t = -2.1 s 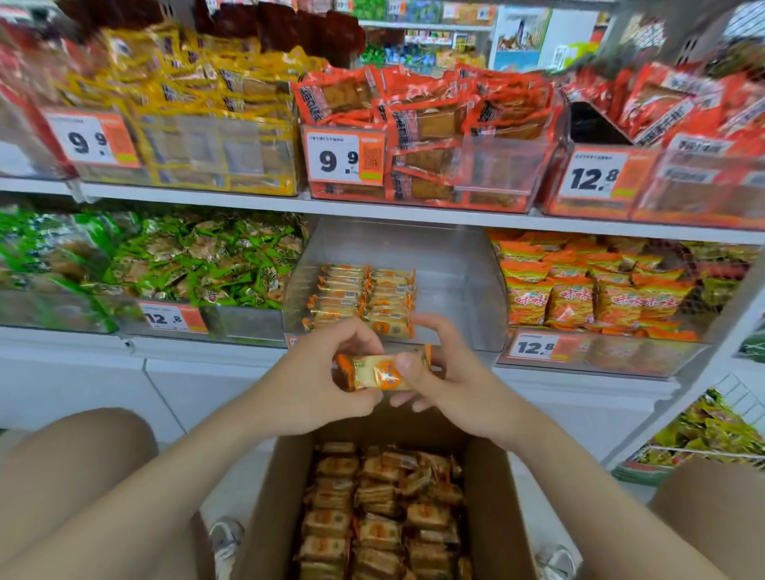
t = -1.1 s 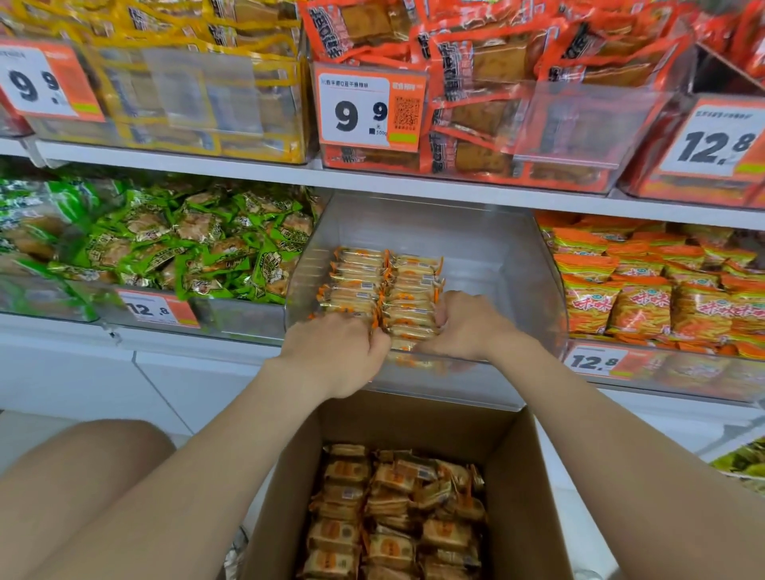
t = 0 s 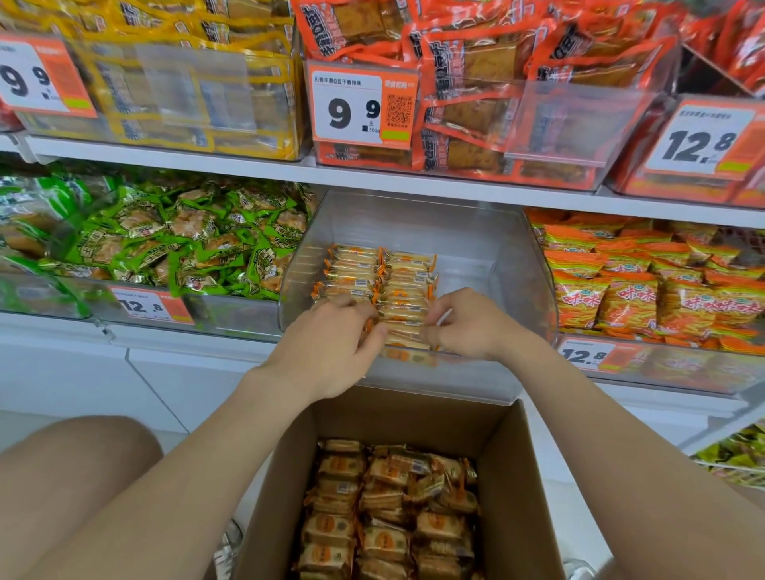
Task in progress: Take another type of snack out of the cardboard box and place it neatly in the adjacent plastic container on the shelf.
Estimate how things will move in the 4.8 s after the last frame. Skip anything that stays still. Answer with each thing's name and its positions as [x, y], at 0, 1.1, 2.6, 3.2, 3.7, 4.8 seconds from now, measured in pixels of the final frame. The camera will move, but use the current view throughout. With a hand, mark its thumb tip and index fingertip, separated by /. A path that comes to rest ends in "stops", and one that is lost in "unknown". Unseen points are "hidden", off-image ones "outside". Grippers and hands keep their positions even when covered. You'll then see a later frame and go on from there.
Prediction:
orange-and-cream cracker packets: hidden hidden [441, 463] [425, 429] [446, 299] [403, 368]
left hand: [385, 323]/[375, 319] outside [418, 505]/[413, 475] [422, 472]/[437, 395] [367, 330]/[375, 284] [381, 325]/[360, 349]
right hand: [420, 334]/[428, 330] outside [467, 468]/[461, 445] [436, 472]/[418, 414] [466, 292]/[452, 304] [410, 365]/[422, 346]

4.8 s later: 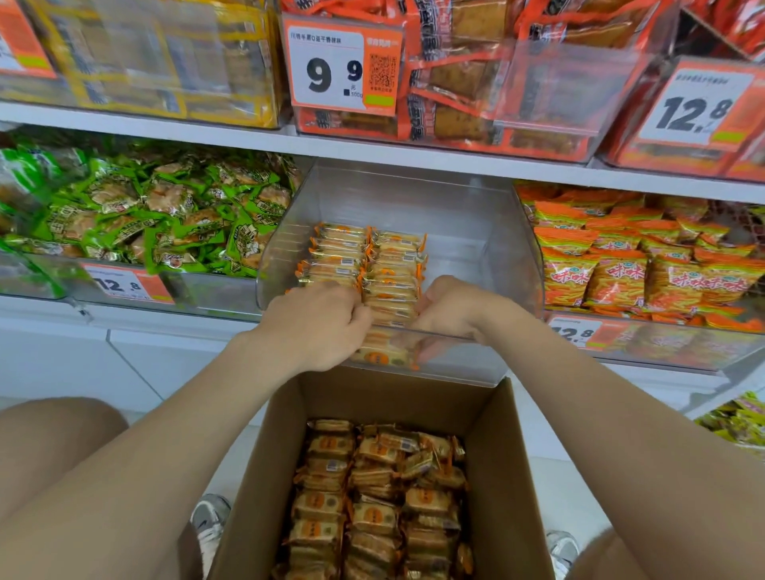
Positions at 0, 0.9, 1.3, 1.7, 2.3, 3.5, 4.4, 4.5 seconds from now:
orange-and-cream cracker packets: hidden hidden hidden hidden hidden [381, 523] [428, 388] [438, 360]
left hand: [366, 302]/[345, 327] [393, 302]/[390, 278] [385, 295]/[387, 288] [397, 402]/[386, 412] [321, 542]/[335, 508] [348, 534]/[360, 501] [409, 383]/[427, 343] [415, 348]/[432, 294]
right hand: [396, 343]/[409, 325] [421, 282]/[403, 263] [435, 296]/[427, 302] [428, 402]/[410, 409] outside [408, 555]/[413, 514] [433, 406]/[430, 356] [436, 369]/[437, 318]

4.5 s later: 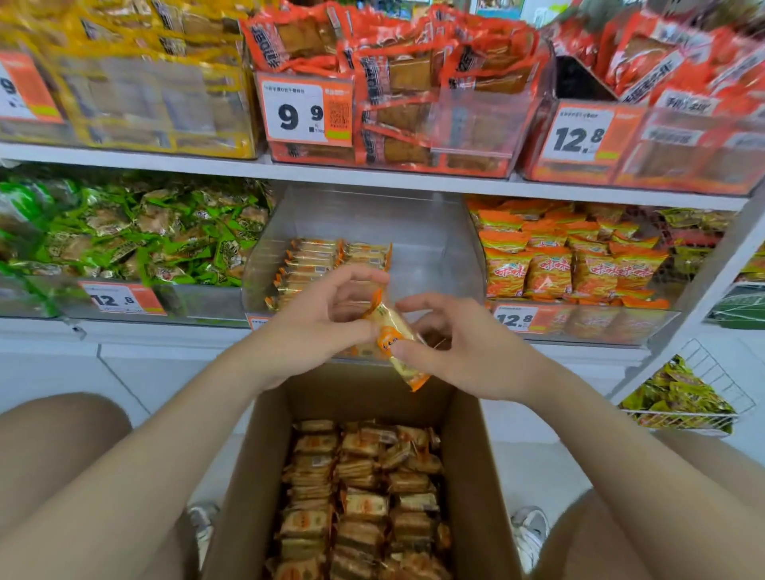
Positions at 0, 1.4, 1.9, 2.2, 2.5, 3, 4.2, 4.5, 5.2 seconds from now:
orange-and-cream cracker packets: [398, 342] [407, 259] stops
orange-and-cream cracker packets: hidden hidden hidden hidden hidden [366, 456] [376, 386] [374, 377] [415, 266]
left hand: [377, 331]/[388, 287] [374, 298]/[377, 278] [375, 367]/[369, 374] [353, 447]/[356, 442] [340, 474]/[343, 452] [349, 468]/[354, 435] [356, 416]/[369, 368] [367, 388]/[369, 360] [377, 285]/[368, 295]
right hand: [393, 344]/[394, 307] [429, 260]/[428, 242] [399, 326]/[391, 337] [406, 459]/[409, 458] [411, 474]/[409, 473] [389, 464]/[380, 433] [407, 380]/[388, 368] [396, 370]/[374, 356] [421, 281]/[433, 254]

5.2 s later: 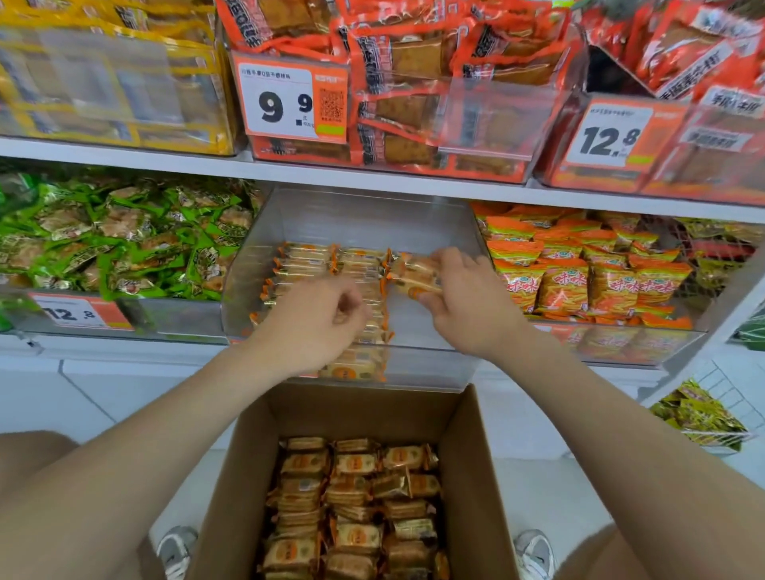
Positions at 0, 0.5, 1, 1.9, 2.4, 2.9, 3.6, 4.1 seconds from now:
orange-and-cream cracker packets: [415, 276] [406, 290] [400, 290] [404, 289] stops
left hand: [373, 304]/[364, 314] [410, 339]/[359, 345] [373, 328]/[370, 298] [352, 305]/[359, 299] [334, 508]/[329, 508] [311, 521]/[310, 478] [339, 490]/[335, 481] [344, 455]/[361, 469]
right hand: [423, 297]/[437, 266] [426, 300]/[421, 272] [423, 289]/[439, 267] [436, 295]/[421, 281] [411, 485]/[410, 503] [416, 524]/[390, 493] [405, 446]/[396, 452] [396, 478]/[396, 460]

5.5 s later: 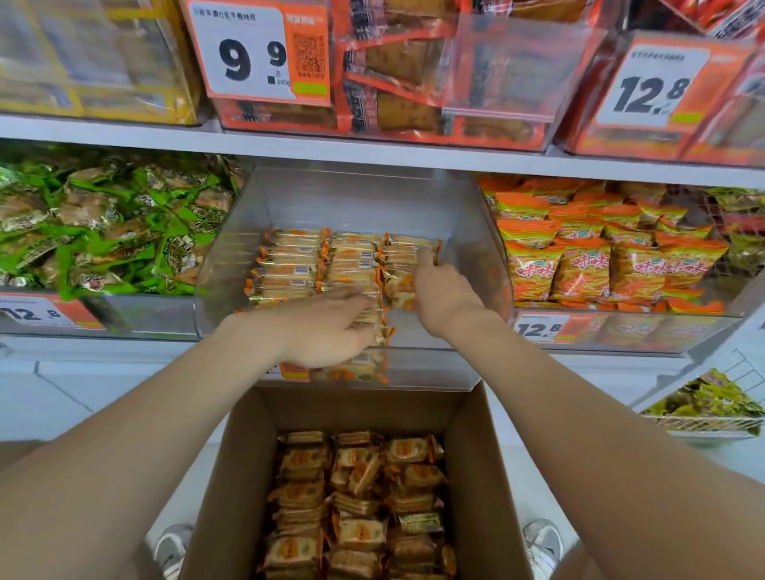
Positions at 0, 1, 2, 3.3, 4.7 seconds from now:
orange-and-cream cracker packets: hidden hidden hidden [337, 543] [425, 288]
left hand: [374, 324]/[376, 290] [383, 326]/[379, 287] [344, 353]/[347, 359] [293, 556]/[303, 543] [360, 330]/[353, 318]
right hand: [433, 300]/[429, 265] [407, 298]/[406, 252] [429, 318]/[413, 316] [367, 557]/[365, 507] [444, 308]/[443, 266]

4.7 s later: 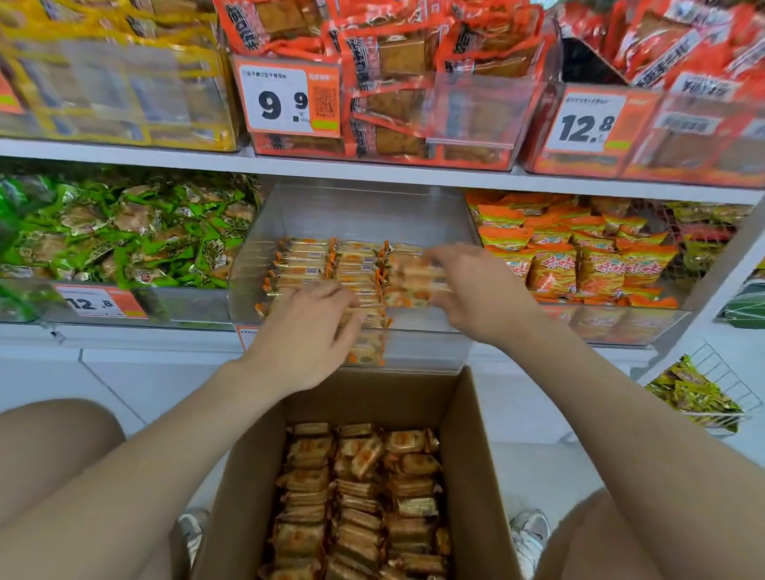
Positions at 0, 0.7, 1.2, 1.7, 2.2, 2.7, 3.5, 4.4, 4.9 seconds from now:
orange-and-cream cracker packets: [415, 280] [403, 314] stops
orange-and-cream cracker packets: hidden hidden hidden hidden hidden [352, 465] [379, 442] [420, 328] [411, 341]
left hand: [361, 312]/[356, 306] [370, 313]/[351, 340] [355, 322]/[348, 322] [329, 471]/[326, 470] [322, 479]/[313, 442] [305, 473]/[318, 450] [348, 473]/[373, 431] [375, 326]/[371, 332] [383, 325]/[372, 325]
right hand: [432, 298]/[431, 264] [426, 314]/[421, 302] [425, 286]/[416, 287] [410, 462]/[415, 470] [382, 475]/[358, 446] [375, 486]/[375, 460] [394, 445]/[393, 428] [442, 325]/[421, 302] [445, 302]/[432, 288]

